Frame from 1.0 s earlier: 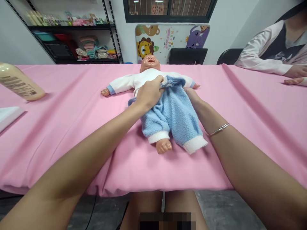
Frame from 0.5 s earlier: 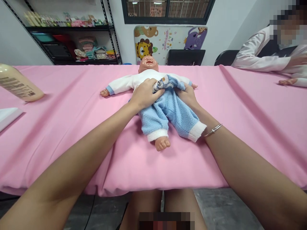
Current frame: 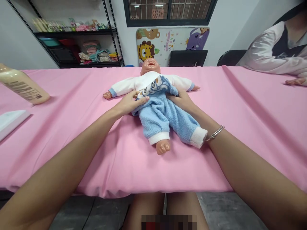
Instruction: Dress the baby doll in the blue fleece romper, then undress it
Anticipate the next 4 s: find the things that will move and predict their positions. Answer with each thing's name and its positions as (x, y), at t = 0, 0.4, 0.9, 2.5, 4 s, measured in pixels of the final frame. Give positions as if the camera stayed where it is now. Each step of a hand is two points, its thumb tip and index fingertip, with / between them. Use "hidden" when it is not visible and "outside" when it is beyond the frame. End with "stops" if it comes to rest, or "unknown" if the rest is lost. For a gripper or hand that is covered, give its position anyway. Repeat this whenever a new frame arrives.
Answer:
blue fleece romper: (163, 109) (153, 113) (156, 112) hidden (154, 111)
left hand: (151, 98)/(147, 97) (145, 96)/(144, 96) (141, 95)/(138, 99) unknown
right hand: (165, 95)/(164, 90) (160, 96)/(161, 100) (172, 93)/(172, 97) unknown

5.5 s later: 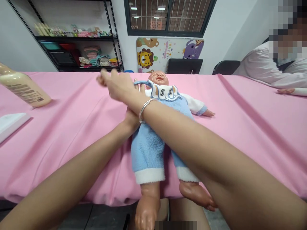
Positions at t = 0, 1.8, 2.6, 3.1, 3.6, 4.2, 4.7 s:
baby doll: (162, 104) (162, 106) (161, 105) (159, 102) (157, 99) (158, 106) (160, 110)
blue fleece romper: (162, 125) (162, 122) (161, 120) (160, 119) (159, 118) (159, 123) (162, 125)
right hand: (116, 78)/(110, 69) (159, 82)/(162, 83) (178, 104)/(178, 104) unknown

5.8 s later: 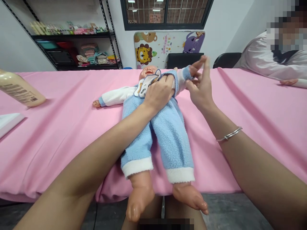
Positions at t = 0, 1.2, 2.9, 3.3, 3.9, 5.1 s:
baby doll: (151, 105) (150, 108) (150, 105) (151, 104) (154, 102) (156, 94)
blue fleece romper: (154, 121) (154, 122) (151, 122) (153, 121) (156, 119) (159, 113)
right hand: (183, 82)/(192, 58) (181, 66)/(176, 83) unknown

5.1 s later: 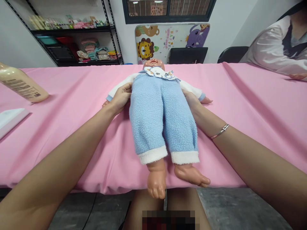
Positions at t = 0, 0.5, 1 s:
left hand: (138, 94)/(140, 87) (131, 90)/(132, 91) (130, 85)/(129, 91)
right hand: (176, 85)/(174, 95) (177, 84)/(175, 88) (180, 81)/(183, 87)

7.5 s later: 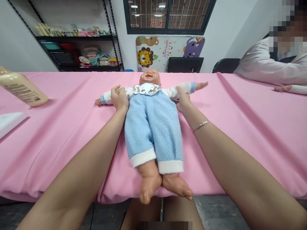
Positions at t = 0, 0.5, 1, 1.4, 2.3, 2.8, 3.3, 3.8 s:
blue fleece romper: (152, 121) (153, 121) (155, 122) (159, 121) (154, 118) stops
left hand: (123, 89)/(120, 86) (125, 97)/(125, 96) (131, 109)/(132, 103) (130, 105)/(132, 103) (127, 102)/(127, 98) (127, 102)/(126, 98) (125, 104)/(125, 99) (128, 100)/(126, 97)
right hand: (176, 87)/(178, 89) (185, 96)/(199, 98) (170, 99)/(178, 105) (154, 108)/(156, 108) (181, 98)/(180, 99) (175, 97)/(176, 106) (171, 100)/(175, 108) (175, 97)/(175, 103)

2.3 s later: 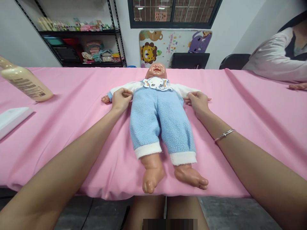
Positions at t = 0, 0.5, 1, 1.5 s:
right hand: (188, 95)/(187, 96) (181, 94)/(182, 103) (176, 97)/(181, 105) (181, 94)/(181, 100)

